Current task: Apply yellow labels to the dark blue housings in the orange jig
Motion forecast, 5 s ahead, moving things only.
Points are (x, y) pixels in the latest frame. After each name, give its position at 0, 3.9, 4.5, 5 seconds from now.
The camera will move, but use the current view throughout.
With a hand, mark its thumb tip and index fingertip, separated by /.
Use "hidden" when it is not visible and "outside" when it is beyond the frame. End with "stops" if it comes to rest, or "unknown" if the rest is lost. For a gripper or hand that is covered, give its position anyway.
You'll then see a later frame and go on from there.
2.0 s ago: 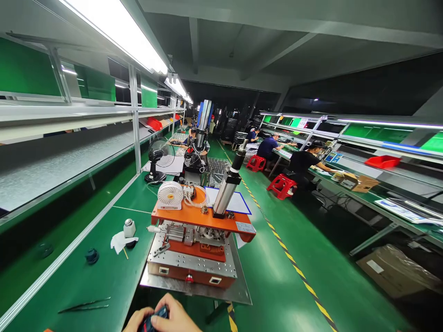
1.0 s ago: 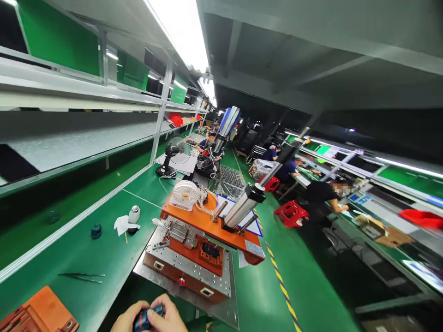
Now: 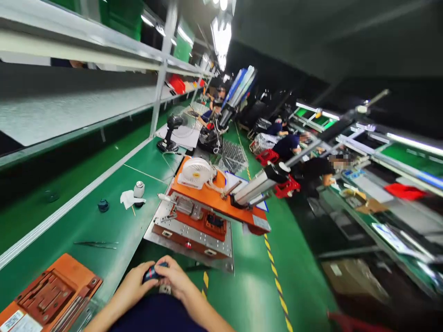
dark blue housing: (51, 196) (51, 196) (51, 196) (43, 234)

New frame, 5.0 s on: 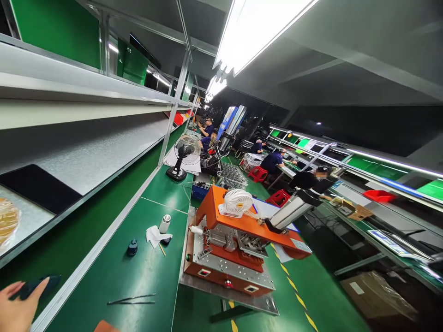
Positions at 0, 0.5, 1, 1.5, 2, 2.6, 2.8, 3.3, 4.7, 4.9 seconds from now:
dark blue housing: (60, 328) outside outside outside outside outside stops
black tweezers: (132, 300) (132, 300) (132, 300) (132, 300) (132, 300) (132, 305) (135, 302) (135, 303) outside outside

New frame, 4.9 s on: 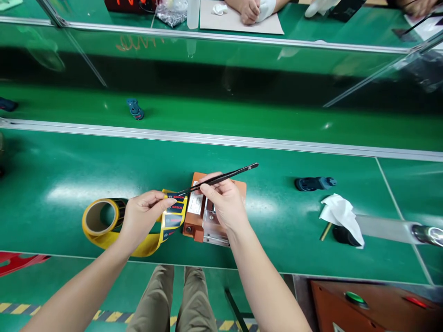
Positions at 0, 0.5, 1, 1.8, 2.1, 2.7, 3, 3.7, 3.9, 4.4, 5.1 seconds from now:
black tweezers: (218, 179) (265, 189) (270, 192) (268, 191) (267, 191) (278, 203) (260, 205) (265, 211) stops
yellow label roll with loose strip: (133, 226) (124, 211) (122, 206) stops
clear hinged jig lid: (215, 222) (215, 222) (215, 222) (215, 222) (215, 222) (226, 233) (213, 268) (212, 259) stops
left hand: (173, 200)/(168, 202) (173, 177)/(161, 169) (202, 225)/(207, 210) (216, 239)/(227, 221) (211, 237)/(228, 217) (224, 242)/(230, 228) (207, 284)/(219, 283) (215, 207)/(214, 203) (214, 207)/(214, 204) (211, 206)/(212, 204) (209, 206)/(209, 206)
right hand: (200, 185)/(202, 181) (240, 192)/(240, 191) (246, 198)/(245, 196) (244, 198)/(243, 197) (242, 198)/(243, 197) (268, 213)/(268, 208) (260, 215)/(264, 209) (240, 213)/(231, 205) (234, 220)/(224, 209) (227, 218)/(218, 208) (210, 212)/(225, 200)

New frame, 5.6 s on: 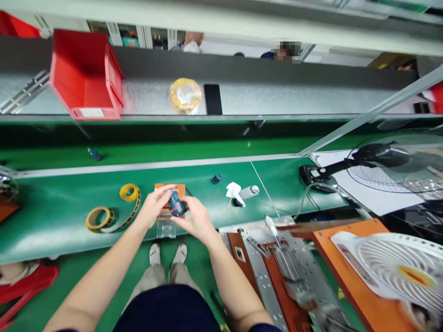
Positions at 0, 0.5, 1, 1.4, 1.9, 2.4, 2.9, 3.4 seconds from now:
dark blue housing: (176, 204) (223, 230) (232, 243) (212, 216) (189, 200) (187, 203) (186, 216) (239, 270)
left hand: (170, 195)/(175, 192) (219, 216)/(218, 203) (233, 209)/(226, 217) (220, 193)/(212, 202) (192, 177)/(196, 182) (183, 211)/(201, 191) (183, 229)/(203, 200) (233, 251)/(241, 237)

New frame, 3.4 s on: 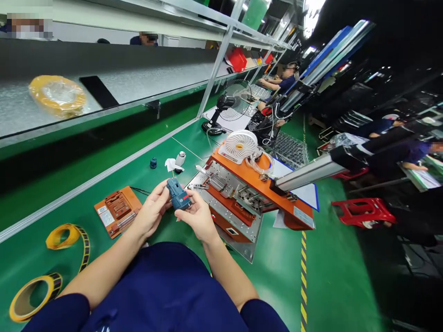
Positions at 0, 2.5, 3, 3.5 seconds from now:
dark blue housing: (178, 195) (183, 213) (185, 218) (181, 215)
left hand: (169, 188)/(175, 180) (184, 204)/(180, 206) (188, 209)/(183, 209) (188, 210)/(184, 209)

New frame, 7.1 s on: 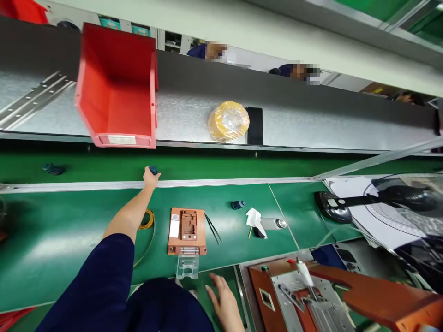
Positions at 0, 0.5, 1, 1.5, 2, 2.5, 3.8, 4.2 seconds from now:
dark blue housing: (181, 218) (150, 172) stops
dark blue housing: (237, 205) (237, 205) (242, 202) (222, 205) (204, 249) (191, 226) stops
black tweezers: (213, 228) (213, 228) (213, 228) (213, 228) (213, 228) (213, 228) (220, 224) (204, 220)
yellow label roll with loose strip: (145, 226) (145, 226) (145, 226) (145, 226) (145, 226) (145, 226) (137, 243) (139, 249)
clear hinged jig lid: (188, 267) (188, 267) (188, 267) (188, 267) (188, 267) (189, 267) (192, 239) (192, 239)
right hand: (210, 286)/(208, 277) (212, 292)/(210, 285) (211, 319)/(213, 306) (224, 281)/(223, 274) (206, 267)/(208, 233) (190, 236)/(190, 214) (222, 234)/(224, 231) (198, 226)/(199, 224)

